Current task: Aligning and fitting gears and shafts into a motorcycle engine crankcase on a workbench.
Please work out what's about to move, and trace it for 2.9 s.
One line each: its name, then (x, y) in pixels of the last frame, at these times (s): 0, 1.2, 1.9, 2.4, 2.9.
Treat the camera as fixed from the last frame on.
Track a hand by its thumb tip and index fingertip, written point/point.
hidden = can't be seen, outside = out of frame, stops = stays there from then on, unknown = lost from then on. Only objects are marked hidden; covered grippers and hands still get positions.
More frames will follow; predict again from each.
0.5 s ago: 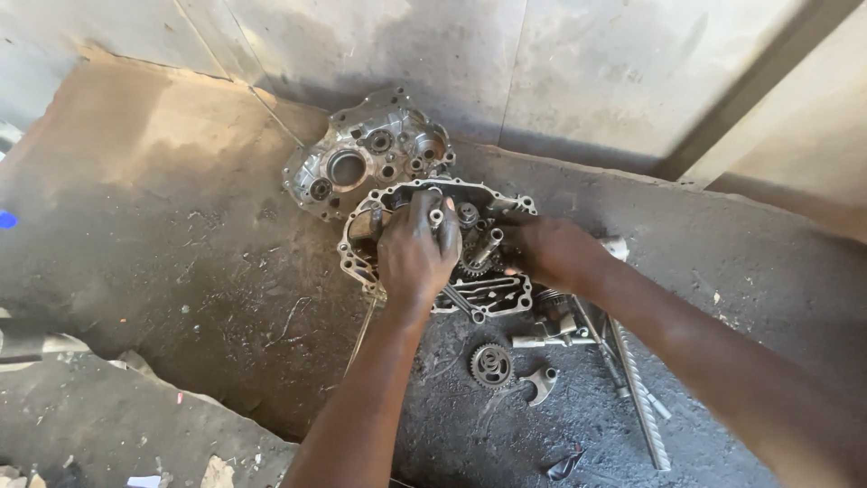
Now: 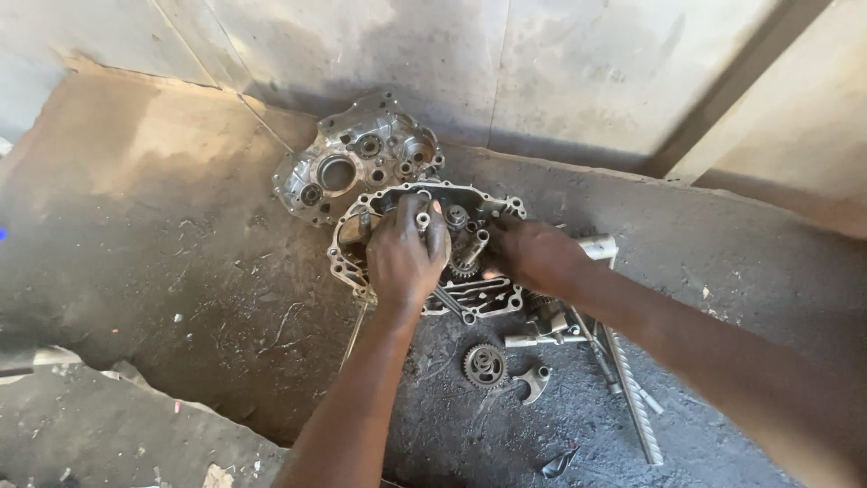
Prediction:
right hand: (493, 266)/(494, 252) (505, 268)/(494, 251) (488, 244)/(469, 258) (495, 369)/(484, 358) (487, 363)/(475, 369)

